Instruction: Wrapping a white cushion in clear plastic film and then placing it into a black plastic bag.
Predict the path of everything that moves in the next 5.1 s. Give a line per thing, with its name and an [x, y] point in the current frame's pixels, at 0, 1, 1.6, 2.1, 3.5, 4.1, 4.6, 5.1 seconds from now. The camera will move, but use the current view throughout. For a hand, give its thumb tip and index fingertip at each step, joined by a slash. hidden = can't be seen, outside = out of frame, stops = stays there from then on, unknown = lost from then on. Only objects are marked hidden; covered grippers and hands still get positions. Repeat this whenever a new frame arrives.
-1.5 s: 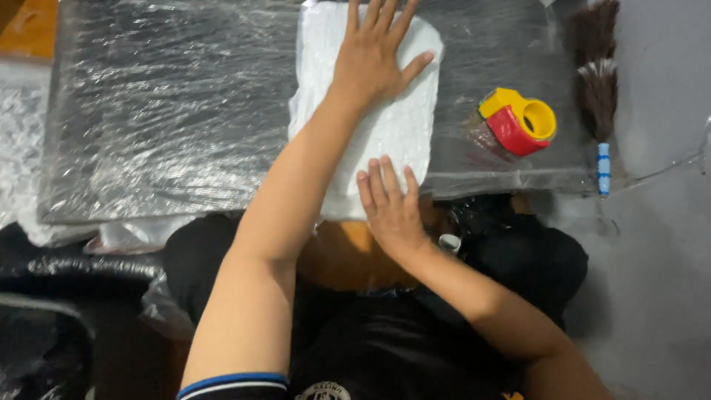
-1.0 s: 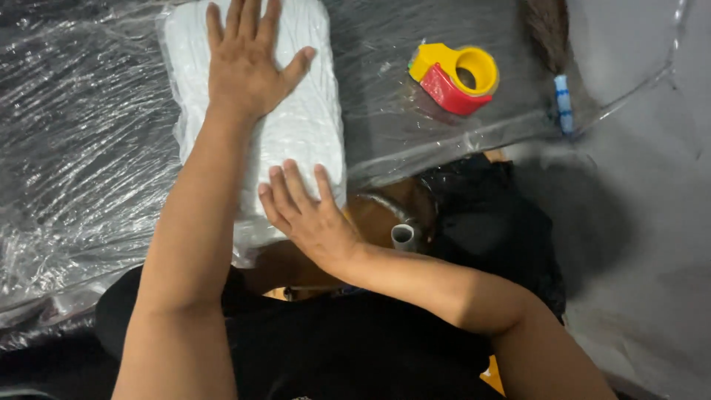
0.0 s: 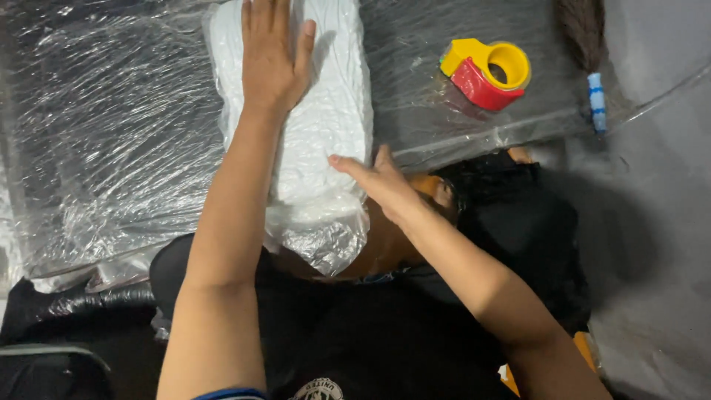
white cushion in clear plastic: [300, 102] [301, 97] [304, 114] [307, 109] [284, 117] [304, 150] [302, 145] [305, 141]
left hand: [312, 25]/outside [264, 121]/[218, 95] [260, 98]/[250, 125] [287, 143]/[262, 152] [146, 107]/[160, 90] [232, 77]/[224, 56] [271, 98]/[214, 62] [234, 79]/[208, 71]
right hand: [337, 162]/[365, 152] [369, 170]/[397, 120] [367, 143]/[379, 131] [364, 144]/[374, 136] [391, 163]/[386, 145] [269, 214]/[259, 149] [264, 207]/[263, 149] [265, 208]/[258, 145]

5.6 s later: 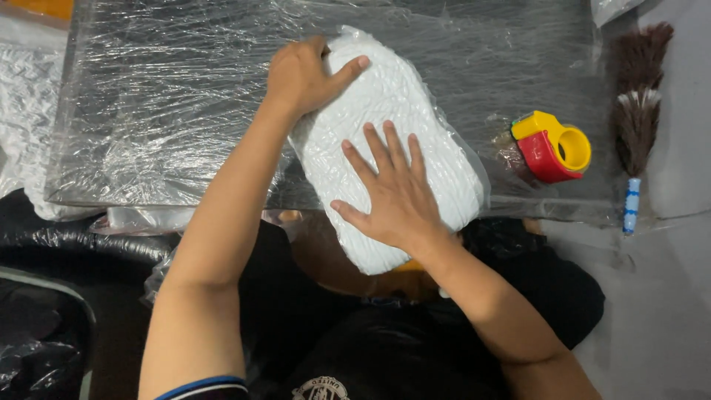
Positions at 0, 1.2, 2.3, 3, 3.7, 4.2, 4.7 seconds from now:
white cushion in clear plastic: [387, 153] [374, 163] hidden [390, 189] stops
black plastic bag: hidden hidden [533, 342] [497, 208] [448, 24] [419, 29] [405, 10]
left hand: [363, 63]/[322, 53] [345, 68]/[307, 55] unknown
right hand: [335, 203]/[347, 143] [368, 220]/[395, 162] [559, 341]/[562, 344] unknown

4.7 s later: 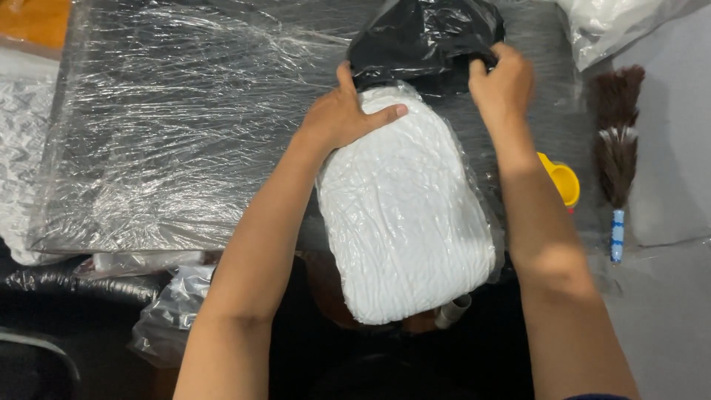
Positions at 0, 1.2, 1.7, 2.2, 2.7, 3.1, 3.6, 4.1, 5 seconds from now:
white cushion in clear plastic: [404, 209] [405, 207] [408, 207] [402, 197] [401, 192] [407, 190] [419, 175] [407, 182] [381, 208]
black plastic bag: [424, 42] [397, 46] [383, 43] [360, 28] [344, 24] [312, 37] [309, 10] [249, 24] [304, 37]
left hand: [402, 111]/[339, 60] [400, 107]/[347, 85] [399, 103]/[349, 85] [314, 65]/[303, 53] [284, 32]/[271, 27] [292, 49]/[256, 45] [260, 64]/[245, 48] [283, 76]/[276, 69] [323, 60]/[298, 48]
right hand: [481, 65]/[489, 49] [437, 120]/[430, 122] [425, 125]/[422, 126] [439, 126]/[443, 117] [449, 135]/[431, 115] [461, 146]/[446, 118] [459, 144]/[443, 115] [459, 145]/[442, 115] [423, 157]/[413, 109]

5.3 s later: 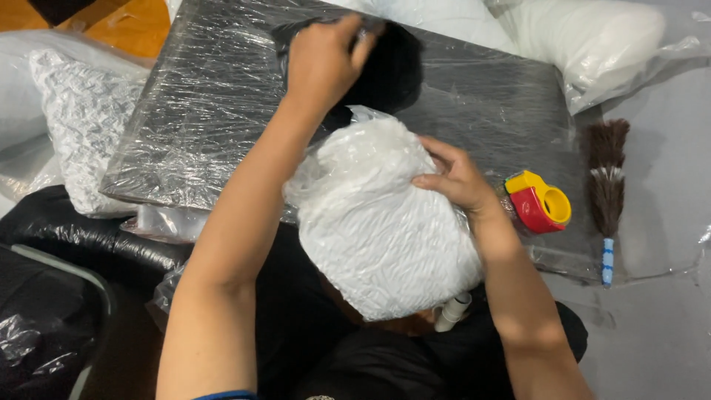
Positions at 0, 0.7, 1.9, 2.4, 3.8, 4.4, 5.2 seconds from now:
white cushion in clear plastic: [383, 217] [401, 212] [400, 216] [386, 216] [444, 192] [447, 198] [404, 97]
black plastic bag: [367, 64] [353, 78] [360, 83] [366, 98] [528, 100] [567, 100] [565, 109]
left hand: [373, 35]/[350, 44] [352, 133]/[363, 114] [366, 177]/[364, 174] [325, 151]/[302, 150] [440, 70]/[427, 85] [453, 121]/[446, 127] [430, 119]/[432, 106]
right hand: [421, 185]/[416, 139] [437, 155]/[436, 119] [427, 147]/[447, 132] [429, 160]/[450, 141] [533, 169]/[565, 145] [566, 193]/[575, 146] [534, 154]/[509, 139]

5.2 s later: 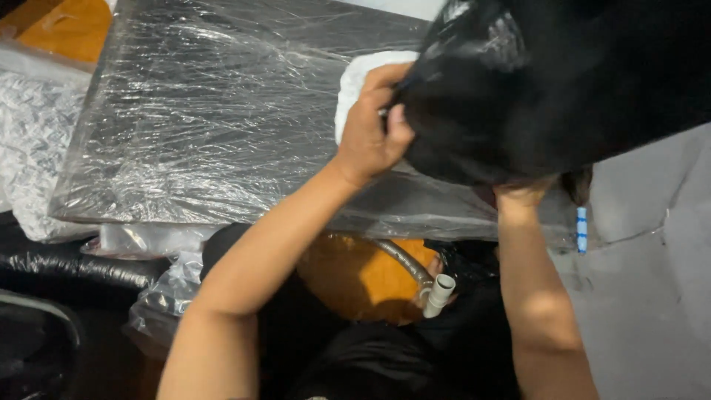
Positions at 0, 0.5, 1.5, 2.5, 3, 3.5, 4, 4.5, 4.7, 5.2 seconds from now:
white cushion in clear plastic: [372, 83] [403, 154] [392, 156] [403, 146] [411, 141] [416, 137] [414, 140] [443, 113] [447, 155] [435, 174]
black plastic bag: [539, 83] [455, 285] [420, 315] [425, 280] [440, 95] [468, 83] [466, 74] [576, 151] [620, 181] outside
left hand: [398, 108]/[400, 93] [346, 230]/[356, 217] [321, 246]/[323, 246] [336, 207]/[336, 210] [353, 48]/[356, 55] [394, 27]/[389, 35] [422, 131]/[383, 25] [413, 176]/[405, 60] [390, 207]/[419, 129] [379, 198]/[418, 189]
right hand: [512, 132]/[485, 118] [480, 228]/[463, 220] [472, 256]/[444, 234] [480, 238]/[457, 225] [512, 78]/[492, 71] [530, 105]/[514, 95] [548, 79]/[533, 71] unknown

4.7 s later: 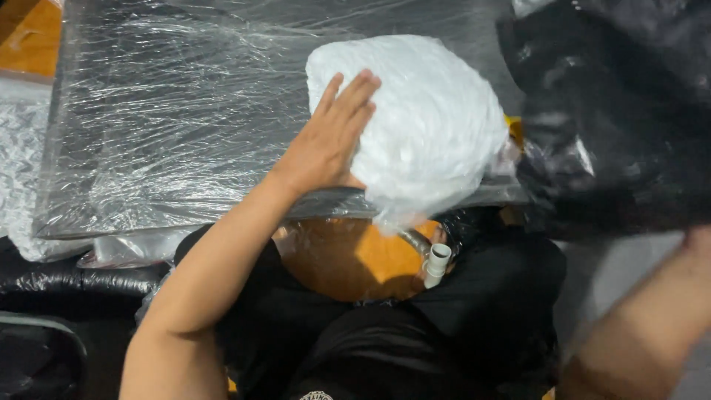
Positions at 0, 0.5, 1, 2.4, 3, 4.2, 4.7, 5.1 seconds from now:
white cushion in clear plastic: [413, 122] [404, 146] [390, 148] [372, 127] [364, 114] [361, 123] [364, 96] [367, 74]
black plastic bag: [622, 117] [622, 350] [548, 378] hidden hidden hidden hidden hidden
left hand: [367, 186]/[378, 98] [354, 179]/[387, 165] [356, 201]/[370, 174] [333, 245]/[351, 200] [397, 113]/[390, 61] [386, 91]/[377, 36] [373, 72]/[377, 46] [336, 18]/[354, 21]
right hand: outside/[707, 189] outside outside [415, 106]/[443, 89] [400, 112]/[421, 92] [391, 235]/[369, 211] [412, 122]/[411, 95] [409, 56]/[412, 44]

